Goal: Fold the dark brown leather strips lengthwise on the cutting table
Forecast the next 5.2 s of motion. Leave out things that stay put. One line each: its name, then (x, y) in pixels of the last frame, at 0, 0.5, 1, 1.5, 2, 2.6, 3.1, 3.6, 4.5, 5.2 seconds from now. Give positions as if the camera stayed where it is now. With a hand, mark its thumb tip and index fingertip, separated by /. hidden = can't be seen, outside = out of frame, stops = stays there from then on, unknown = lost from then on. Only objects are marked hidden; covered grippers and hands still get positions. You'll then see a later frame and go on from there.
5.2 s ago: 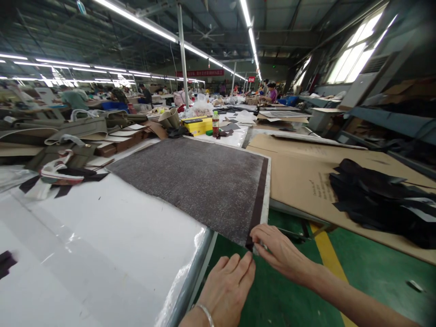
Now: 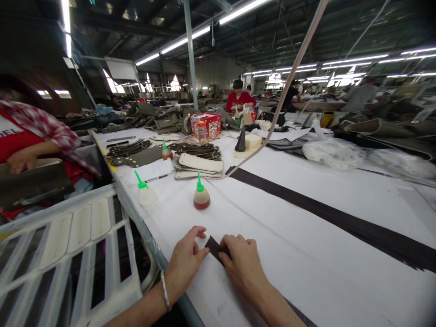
dark brown leather strip: (262, 291) (261, 281) (263, 282) (264, 283) (264, 281) (261, 279) (274, 288) (281, 304) (299, 316) outside
left hand: (206, 250)/(207, 233) (208, 259)/(214, 251) (206, 258)/(212, 251) (205, 261)/(211, 250) (203, 261)/(210, 250) (200, 260)/(208, 247) (204, 256)/(208, 255) (212, 260)/(222, 249) (222, 270)/(233, 254) (231, 277)/(241, 262)
right hand: (225, 253)/(221, 252) (226, 249)/(217, 245) (227, 251)/(216, 245) (225, 253)/(213, 247) (225, 259)/(214, 246) (224, 256)/(208, 239) (234, 258)/(225, 259) (241, 270)/(235, 271) (262, 284)/(255, 283) (291, 305)/(284, 308)

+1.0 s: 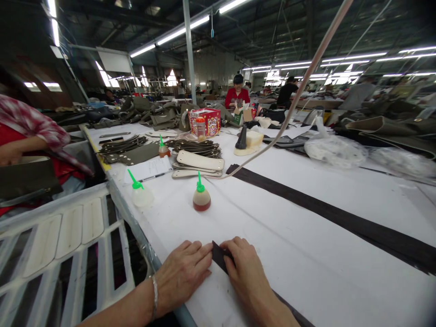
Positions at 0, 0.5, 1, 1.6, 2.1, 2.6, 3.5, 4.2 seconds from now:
dark brown leather strip: (271, 292) (272, 294) (273, 292) (269, 290) (284, 300) (293, 319) outside outside
left hand: (208, 266)/(214, 257) (206, 269)/(213, 256) (205, 269)/(212, 256) (202, 268)/(209, 253) (206, 264)/(210, 263) (215, 268)/(225, 256) (226, 279)/(238, 261) (236, 288)/(246, 270)
right hand: (230, 257)/(219, 251) (229, 259)/(215, 253) (228, 266)/(216, 252) (228, 262)/(210, 244) (238, 265)/(228, 266) (247, 279)/(240, 280) (270, 294)/(262, 293) (303, 320)/(295, 322)

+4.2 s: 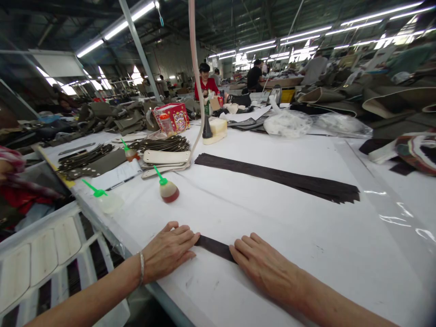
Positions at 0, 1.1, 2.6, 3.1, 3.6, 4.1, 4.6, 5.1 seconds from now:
dark brown leather strip: (262, 268) (268, 268) (297, 284) (298, 282) (306, 287) (308, 289) (307, 289) (302, 286)
left hand: (195, 252)/(203, 237) (217, 258)/(224, 250) (242, 270)/(255, 260) (241, 268)/(255, 264) (249, 277)/(258, 264) (346, 312)/(371, 307) (333, 307)/(364, 304) (322, 302)/(369, 305)
right hand: (243, 259)/(238, 262) (274, 271)/(265, 271) (331, 299)/(315, 295) (359, 311)/(336, 301) outside/(370, 318) outside/(371, 312) outside outside

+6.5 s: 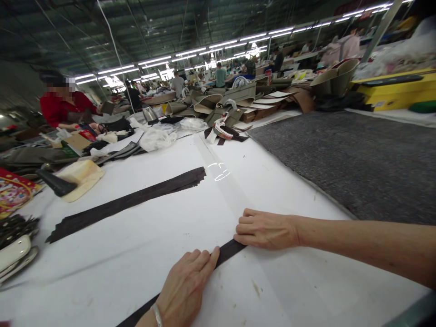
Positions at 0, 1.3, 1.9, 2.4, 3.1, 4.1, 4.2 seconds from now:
dark brown leather strip: (163, 295) (171, 292) (176, 286) (171, 293) (182, 284) (149, 243) (145, 228)
left hand: (199, 271)/(220, 248) (214, 254)/(241, 234) (214, 258)/(242, 236) (212, 269)/(227, 247) outside/(151, 293) (55, 284)/(56, 283) (60, 258)/(61, 259)
right hand: (244, 240)/(244, 243) (267, 229)/(258, 228) (280, 215)/(266, 218) (266, 242)/(244, 236) (263, 252)/(230, 249) unknown

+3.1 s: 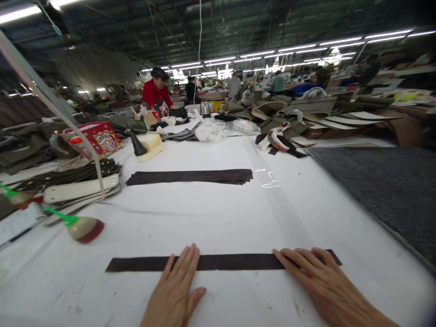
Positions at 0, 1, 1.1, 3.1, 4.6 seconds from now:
dark brown leather strip: (225, 262) (201, 215) (199, 202) hidden hidden
left hand: (200, 285)/(201, 254) (141, 213)/(140, 213) (144, 198)/(143, 199) unknown

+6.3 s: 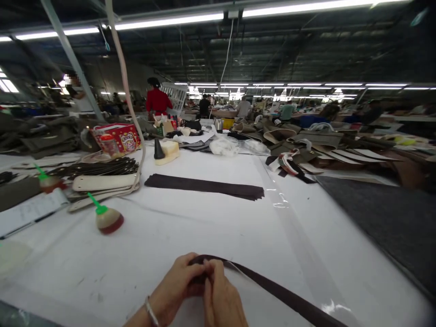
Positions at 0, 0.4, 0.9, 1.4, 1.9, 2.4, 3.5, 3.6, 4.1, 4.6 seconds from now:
dark brown leather strip: (272, 287) (252, 277) (230, 275) (210, 262) (202, 255) (197, 253) (191, 250) stops
left hand: (211, 263)/(209, 267) (189, 257)/(186, 260) (172, 256)/(166, 256) (163, 261)/(164, 256) (140, 267)/(144, 244) (145, 276)/(153, 255) (141, 274)/(145, 255) (141, 275)/(145, 256) stops
right hand: (206, 277)/(202, 266) (210, 270)/(208, 242) unknown

